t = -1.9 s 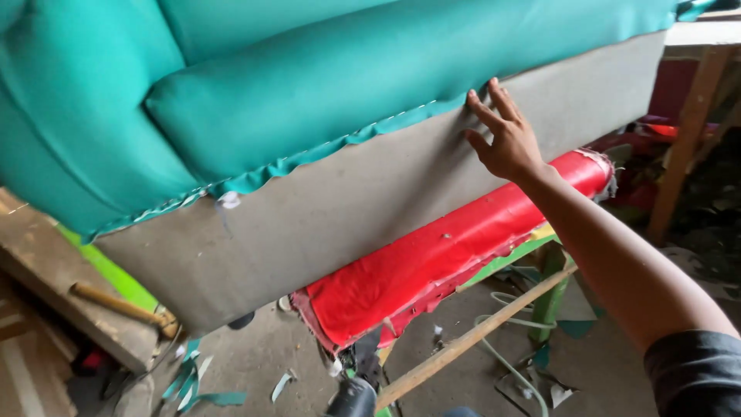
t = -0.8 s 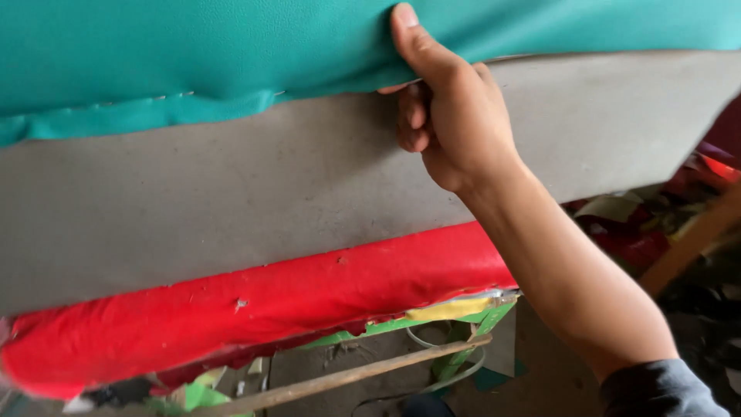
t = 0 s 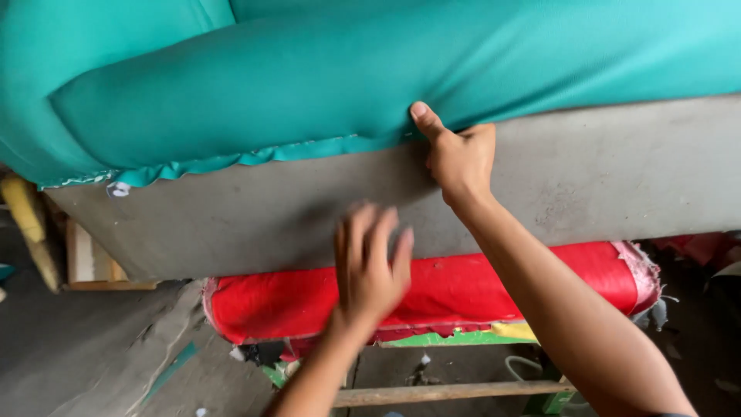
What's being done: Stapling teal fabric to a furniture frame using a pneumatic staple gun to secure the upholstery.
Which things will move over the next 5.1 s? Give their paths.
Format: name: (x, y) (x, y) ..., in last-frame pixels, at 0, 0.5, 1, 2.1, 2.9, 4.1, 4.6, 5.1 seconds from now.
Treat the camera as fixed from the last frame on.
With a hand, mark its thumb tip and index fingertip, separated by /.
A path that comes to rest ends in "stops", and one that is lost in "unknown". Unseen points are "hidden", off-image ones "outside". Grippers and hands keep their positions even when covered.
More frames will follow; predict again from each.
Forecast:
teal upholstery fabric: (382, 75) (354, 81) (369, 77) (369, 78) (370, 85) (376, 73) (380, 68) (384, 69)
left hand: (411, 238)/(406, 227) (421, 142)/(371, 137) (387, 148)/(383, 147) (390, 146)/(388, 139) (379, 133)/(386, 131) (386, 138)/(388, 131) (390, 142)/(389, 135) (393, 137)/(393, 131)
right hand: (416, 106)/(435, 153) (420, 105)/(424, 135) (415, 128)/(426, 173) (416, 150)/(434, 176) (407, 141)/(413, 141) (412, 151)/(412, 163) (405, 140)/(404, 170) (406, 143)/(400, 169)

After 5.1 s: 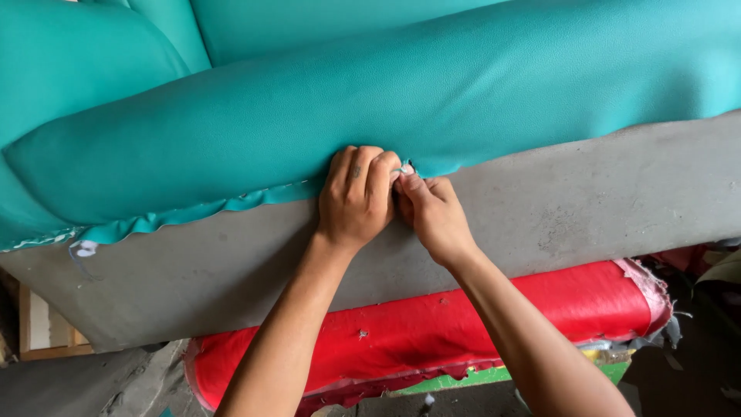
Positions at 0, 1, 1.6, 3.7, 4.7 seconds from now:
black pneumatic staple gun: hidden hidden hidden (385, 313) (424, 231)
teal upholstery fabric: (376, 98) (357, 109) (351, 110) (402, 122) (438, 123)
left hand: (401, 167)/(399, 160) (413, 188)/(421, 181) (428, 183)/(444, 201) (426, 407)/(408, 337) (477, 266)/(461, 241)
right hand: (406, 171)/(402, 199) (439, 153)/(448, 192) (444, 168)/(449, 209) (441, 161)/(452, 209) (445, 171)/(489, 217)

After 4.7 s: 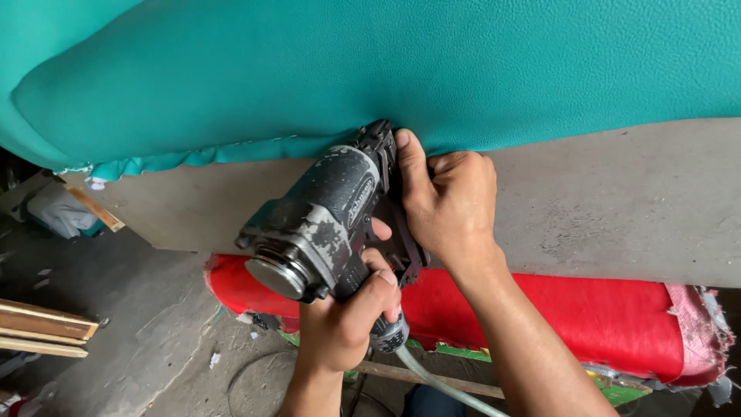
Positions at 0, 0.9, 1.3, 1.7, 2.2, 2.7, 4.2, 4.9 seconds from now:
black pneumatic staple gun: (336, 220) (361, 224) (362, 212) (259, 375) (281, 304) (276, 241) (293, 228) (315, 308)
teal upholstery fabric: (388, 70) (407, 57) (387, 70) (333, 65) (307, 60) (301, 59) (378, 40) (357, 39)
left hand: (388, 272)/(387, 236) (410, 281)/(410, 229) (408, 282)/(406, 230) outside/(315, 401) (316, 347)/(318, 358) (310, 289)/(311, 310) (329, 284)/(334, 307) (340, 357)/(345, 349)
right hand: (403, 136)/(449, 204) (432, 135)/(478, 206) (434, 134)/(488, 203) (377, 166)/(376, 182) (315, 140)/(323, 178) (340, 157)/(365, 210) (368, 142)/(367, 191) (369, 144)/(368, 188)

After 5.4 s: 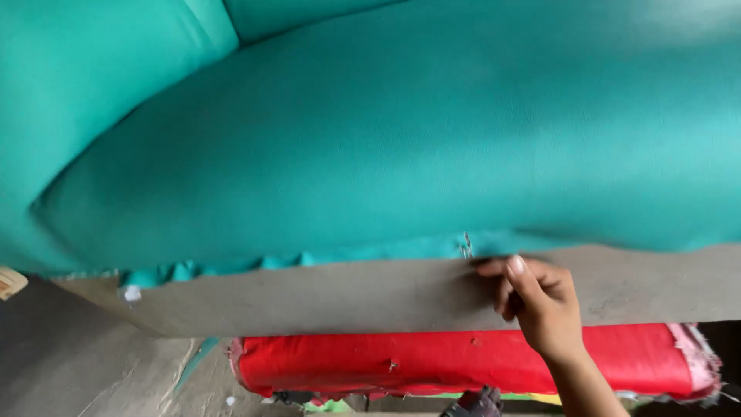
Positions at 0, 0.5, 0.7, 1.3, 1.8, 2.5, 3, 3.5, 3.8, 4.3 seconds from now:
teal upholstery fabric: (405, 133) (405, 133) (405, 133) (466, 231) (577, 193) (667, 326) (664, 312) (655, 308) (648, 306) (654, 306)
right hand: (514, 262)/(491, 289) outside outside outside outside outside outside outside outside outside

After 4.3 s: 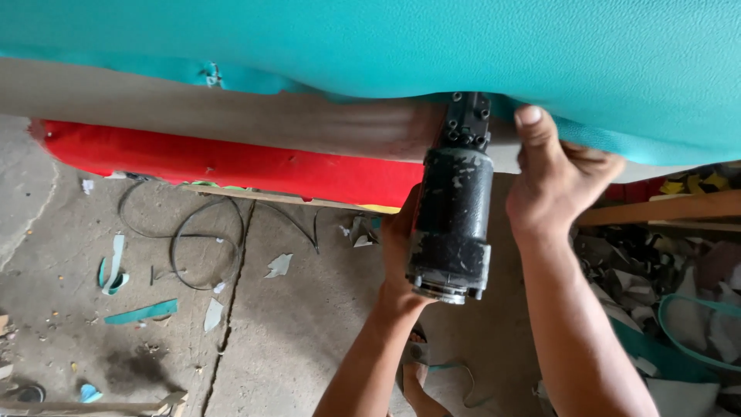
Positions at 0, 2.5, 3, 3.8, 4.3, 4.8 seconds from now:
black pneumatic staple gun: (454, 206) hidden hidden (283, 295) (344, 198) (365, 191)
teal upholstery fabric: (428, 44) outside outside (278, 53) (294, 63) (290, 57)
right hand: (521, 106)/(542, 140) (385, 106)/(371, 104) (401, 108)/(391, 106) (369, 109)/(383, 139) (346, 89)/(356, 139) (360, 91)/(380, 155)

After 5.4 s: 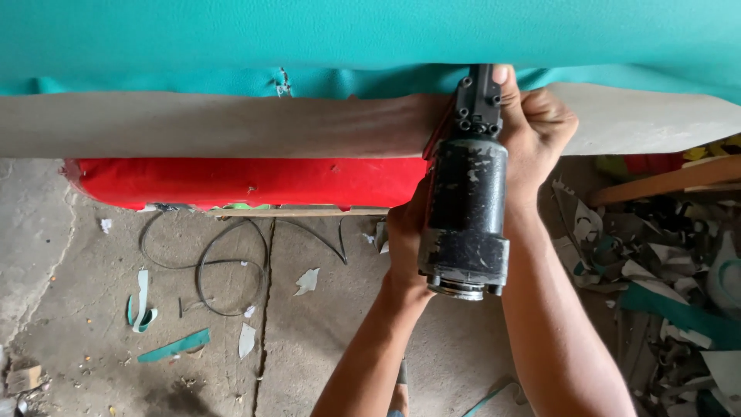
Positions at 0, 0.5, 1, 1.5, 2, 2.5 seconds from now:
black pneumatic staple gun: (467, 195) (475, 182) (483, 200) (503, 197) (408, 234) (376, 199)
teal upholstery fabric: (388, 37) (403, 47) (407, 45) (429, 44) (363, 54) (305, 48)
left hand: (458, 199)/(457, 198) (473, 203)/(461, 198) (476, 209)/(473, 206) (486, 205)/(487, 185) (404, 214)/(404, 243) (354, 208)/(365, 236)
right hand: (500, 70)/(506, 141) (506, 76)/(502, 136) (537, 82)/(522, 140) (536, 76)/(539, 146) (500, 93)/(473, 133) (383, 72)/(408, 140)

